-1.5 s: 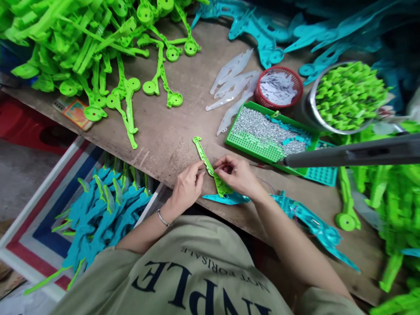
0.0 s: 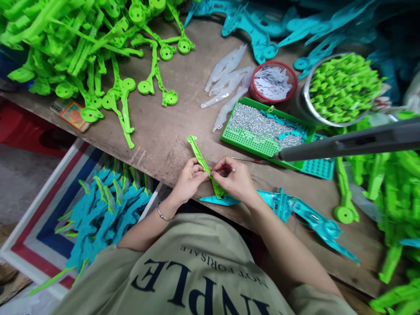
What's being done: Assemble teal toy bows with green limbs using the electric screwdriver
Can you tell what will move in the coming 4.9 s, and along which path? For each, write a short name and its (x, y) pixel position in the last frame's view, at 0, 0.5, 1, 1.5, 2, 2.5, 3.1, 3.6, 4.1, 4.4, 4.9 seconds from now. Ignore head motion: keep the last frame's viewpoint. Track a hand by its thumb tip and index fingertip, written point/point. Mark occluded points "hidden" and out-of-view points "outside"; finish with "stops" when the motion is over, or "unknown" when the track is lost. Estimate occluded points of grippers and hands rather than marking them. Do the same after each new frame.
left hand: (214, 173)/(204, 163) (217, 175)/(204, 165) (215, 177)/(205, 166) (214, 177)/(205, 168) (214, 178)/(206, 165) (209, 170)/(203, 162) (212, 172)/(201, 164) (213, 167)/(202, 164) (212, 167)/(201, 165) (208, 170)/(202, 164) (205, 171)/(203, 163)
right hand: (212, 173)/(215, 172) (215, 176)/(217, 169) (219, 179)/(214, 168) (214, 193)/(211, 170) (209, 173)/(200, 163) (210, 162)/(205, 164) (199, 168)/(195, 167) (211, 174)/(212, 170) (211, 175)/(213, 171) (196, 167)/(189, 166) (195, 164)/(185, 161)

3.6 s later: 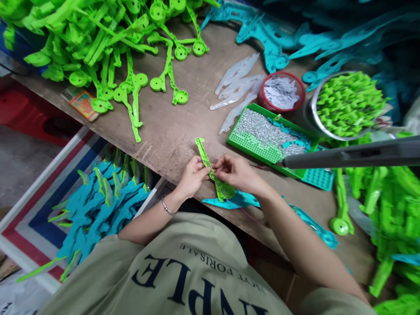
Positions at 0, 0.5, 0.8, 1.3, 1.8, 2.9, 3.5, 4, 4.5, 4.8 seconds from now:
left hand: (218, 167)/(206, 164) (218, 167)/(205, 165) (212, 170)/(206, 163) (209, 171)/(208, 163) (215, 168)/(207, 160) (212, 166)/(207, 162) stops
right hand: (215, 174)/(216, 170) (215, 175)/(217, 171) (202, 165)/(195, 164) (200, 163)/(190, 159) (210, 159)/(202, 159) (209, 160)/(204, 151) (210, 160)/(210, 150) (208, 159)/(207, 149) (209, 159)/(208, 149) (208, 159)/(205, 153)

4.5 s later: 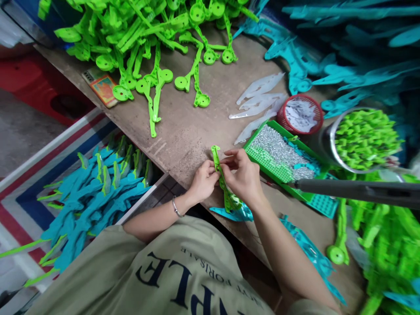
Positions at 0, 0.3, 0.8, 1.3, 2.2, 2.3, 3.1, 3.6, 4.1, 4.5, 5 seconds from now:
left hand: (225, 173)/(219, 169) (223, 173)/(219, 169) (223, 173)/(219, 168) (225, 173)/(218, 169) (228, 169)/(218, 168) (228, 169)/(218, 168) (227, 171)/(218, 168) (229, 171)/(219, 166) (231, 185)/(220, 164) (231, 187)/(219, 160) (230, 187)/(219, 158)
right hand: (223, 166)/(224, 156) (222, 165)/(220, 158) (222, 168)/(218, 162) (222, 171)/(215, 165) (219, 165)/(218, 150) (220, 164)/(217, 150) (236, 167)/(234, 156) (234, 202)/(234, 196) (237, 203)/(229, 192) (238, 198)/(233, 198) (238, 197)/(231, 198)

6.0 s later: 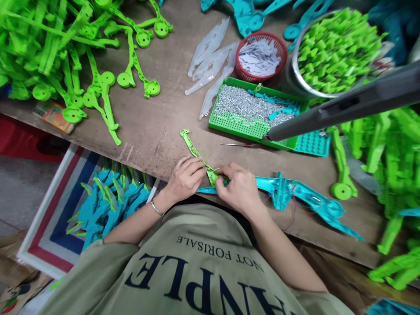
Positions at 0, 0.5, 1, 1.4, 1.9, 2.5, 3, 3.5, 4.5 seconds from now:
left hand: (202, 175)/(211, 173) (210, 190)/(212, 173) (216, 191)/(219, 173) (223, 194)/(229, 175) (223, 194)/(232, 175) (226, 191)/(235, 176) stops
right hand: (219, 176)/(216, 175) (228, 176)/(217, 175) (235, 183)/(222, 179) (237, 176)/(230, 177) (242, 179)/(229, 178) (246, 177)/(238, 179) (248, 178)/(237, 180) (264, 180)/(253, 180) (267, 180)/(257, 179)

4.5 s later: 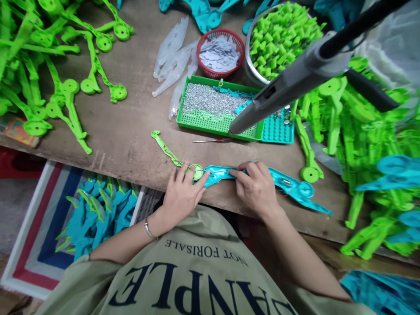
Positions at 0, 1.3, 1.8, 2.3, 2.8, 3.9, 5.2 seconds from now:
translucent white blade insert: (177, 94) (177, 94) (177, 94) (175, 95) (131, 124) (168, 161) (171, 163)
left hand: (200, 187)/(208, 172) (172, 177)/(177, 160) (169, 177)/(179, 161) (174, 106)/(171, 94) (147, 131)/(135, 121) (176, 164)/(152, 135) (177, 166)/(159, 137)
right hand: (238, 174)/(229, 174) (205, 179)/(188, 169) (201, 179)/(189, 171) (200, 179)/(189, 173) (201, 178)/(189, 174) stops

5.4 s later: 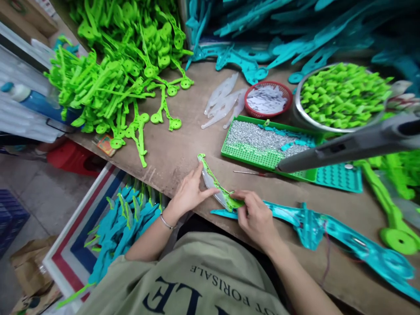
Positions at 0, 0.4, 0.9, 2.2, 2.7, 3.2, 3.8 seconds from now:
green bow limb cover half: (161, 81) (161, 81) (161, 81) (177, 110) (173, 117) (243, 185) (233, 173)
green bow limb half: (167, 110) (167, 110) (172, 118) (169, 134) stops
green bow limb half: (180, 70) (180, 70) (180, 70) (194, 97) stops
left hand: (218, 191)/(206, 162) (206, 168)/(203, 163) (187, 131)/(182, 129) (190, 126)/(202, 117) (179, 128)/(178, 123) (248, 252)/(251, 254) (201, 174)/(198, 156)
right hand: (244, 205)/(231, 199) (243, 206)/(230, 200) (242, 204)/(231, 199) (238, 202)/(229, 197) (277, 202)/(273, 195) (228, 206)/(230, 191) (233, 188)/(229, 176)

